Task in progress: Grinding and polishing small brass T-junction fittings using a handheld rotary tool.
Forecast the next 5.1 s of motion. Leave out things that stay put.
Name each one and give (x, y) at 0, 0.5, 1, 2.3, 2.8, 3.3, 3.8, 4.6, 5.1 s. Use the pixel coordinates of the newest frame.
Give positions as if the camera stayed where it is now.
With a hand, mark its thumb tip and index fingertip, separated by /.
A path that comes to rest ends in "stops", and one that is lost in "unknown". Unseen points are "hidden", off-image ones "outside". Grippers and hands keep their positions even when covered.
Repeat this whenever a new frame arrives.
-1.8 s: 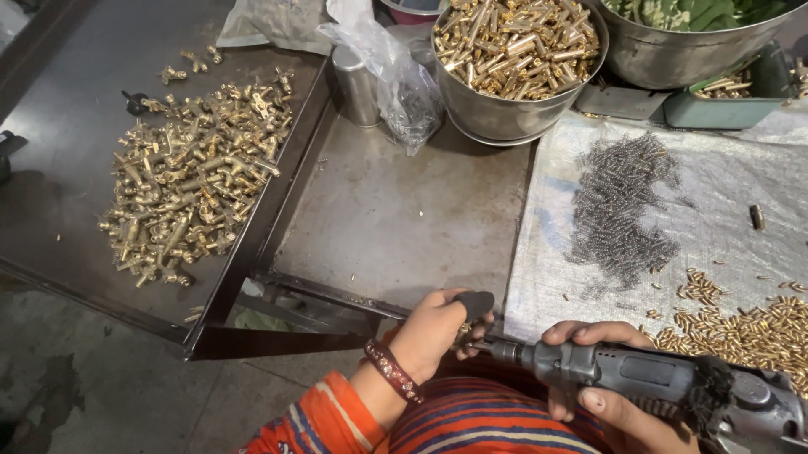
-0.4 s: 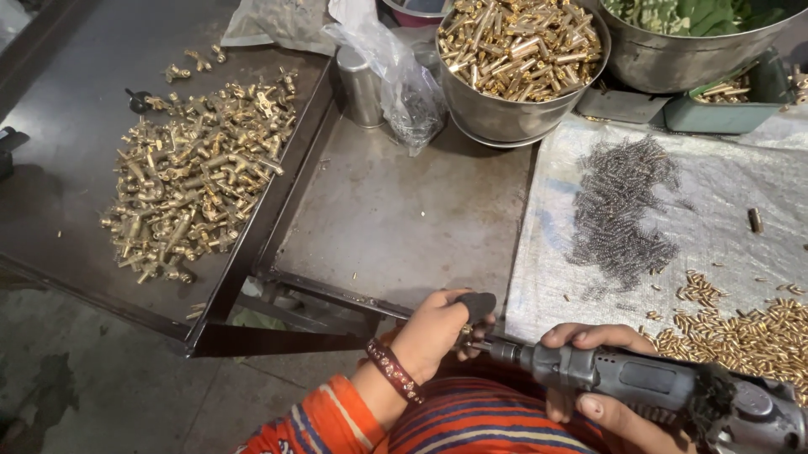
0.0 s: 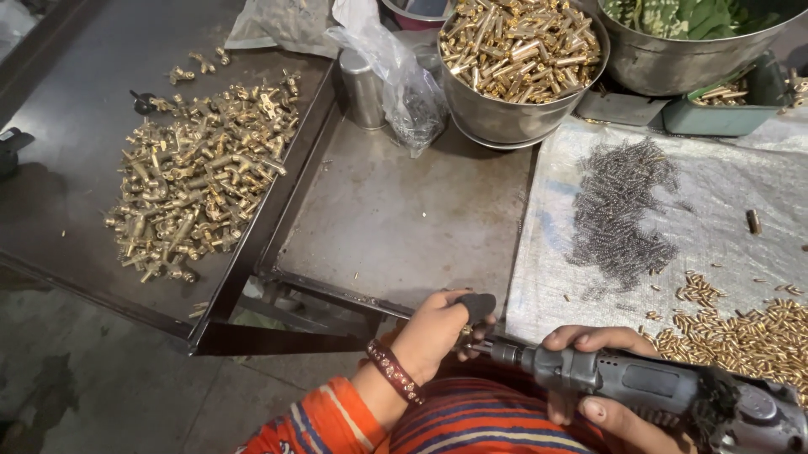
grey handheld rotary tool: (645, 382) (655, 394) (659, 405) (658, 390) (657, 377) (650, 373) (659, 381) (659, 393) (665, 388)
brass T-junction fitting: (467, 334) (473, 329) (480, 322) (478, 319) (480, 307) (476, 316) (482, 291) (483, 319) (482, 318)
left hand: (484, 299)/(490, 316) (489, 302)/(498, 324) (486, 289)/(501, 320) (468, 287)/(489, 296) (461, 287)/(483, 295) (459, 317)/(472, 284) (473, 279)/(487, 276) (495, 290)/(506, 315) (490, 284)/(507, 305)
right hand: (587, 407)/(581, 347) (595, 407)/(605, 350) (596, 417)/(606, 359) (601, 406)/(608, 346) (604, 395)/(606, 338) (600, 386)/(604, 335) (606, 396)/(614, 344) (601, 410)/(614, 351) (611, 406)/(617, 347)

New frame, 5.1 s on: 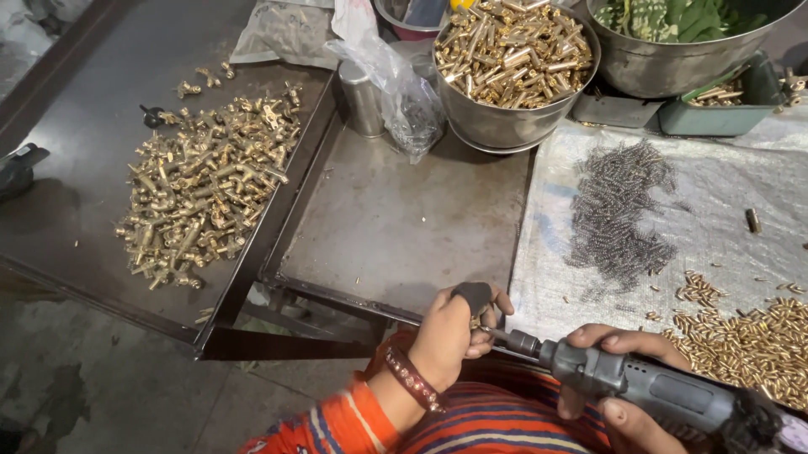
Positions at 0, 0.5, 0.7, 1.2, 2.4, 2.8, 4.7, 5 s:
grey handheld rotary tool: (656, 388) (655, 381) (652, 380) (646, 372) (641, 344) (675, 376) hidden hidden
brass T-junction fitting: (477, 322) (474, 322) (476, 321) (407, 281) hidden hidden hidden hidden
left hand: (485, 288)/(502, 309) (476, 288)/(499, 304) (477, 290)/(498, 303) (409, 262)/(422, 271) (200, 292)/(167, 277) (201, 289)/(170, 277) (227, 281)/(215, 239) (229, 269)/(202, 234)
right hand: (604, 407)/(609, 348) (610, 402)/(608, 342) (604, 400)/(601, 343) (602, 388)/(599, 337) (631, 344)/(604, 335) (723, 344)/(684, 337) unknown

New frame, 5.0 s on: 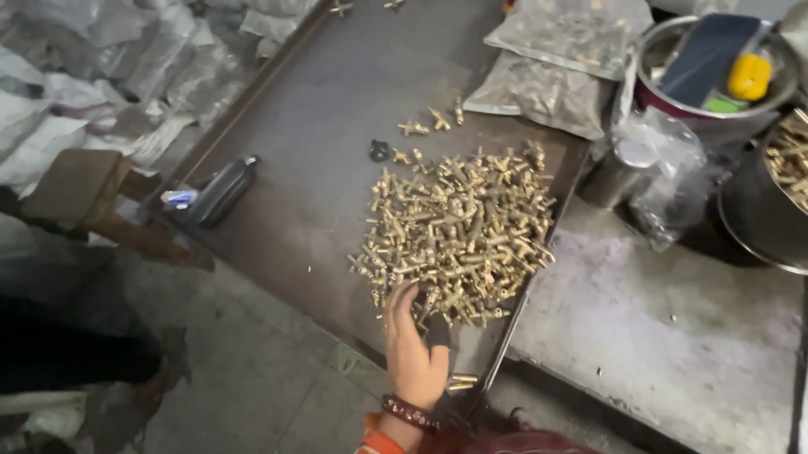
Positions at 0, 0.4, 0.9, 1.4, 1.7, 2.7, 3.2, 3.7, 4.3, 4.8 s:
handful of brass T-junction fittings: hidden hidden hidden hidden hidden (385, 292) (371, 275) (340, 233) (352, 215) (360, 250)
left hand: (433, 329)/(412, 287) (426, 314)/(406, 276) (323, 271)/(316, 241) (345, 256)/(350, 236) (350, 251)/(358, 232) (371, 280)/(385, 285) (347, 266)/(363, 258) (350, 214)/(357, 223) (345, 226)/(369, 212) (349, 254)/(361, 256)

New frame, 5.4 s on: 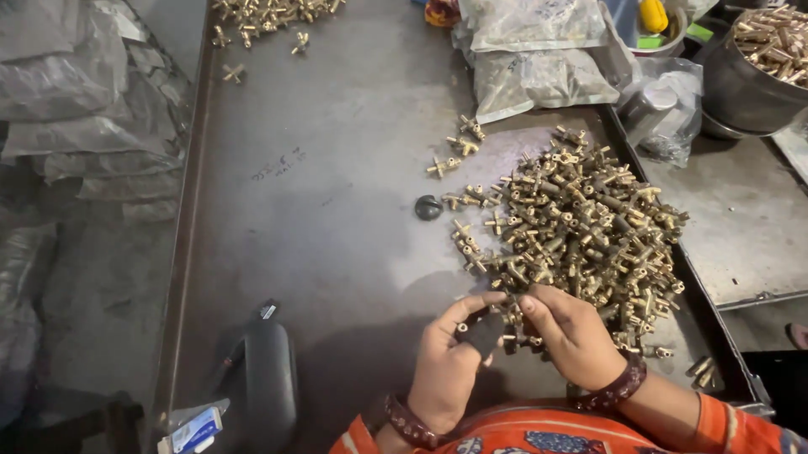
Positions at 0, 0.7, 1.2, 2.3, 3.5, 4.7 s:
handful of brass T-junction fittings: (487, 325) (422, 323) (471, 312) (456, 316) (472, 300) (451, 306)
left hand: (492, 327)/(503, 303) (407, 288)/(428, 296) (476, 313)/(478, 278) (474, 312)/(467, 289) (468, 293)/(482, 262) (426, 272)/(452, 277)
right hand: (526, 303)/(534, 323) (445, 235)/(463, 230) (508, 291)/(507, 304) (498, 291)/(504, 321) (504, 278)/(508, 296) (511, 272)/(505, 299)

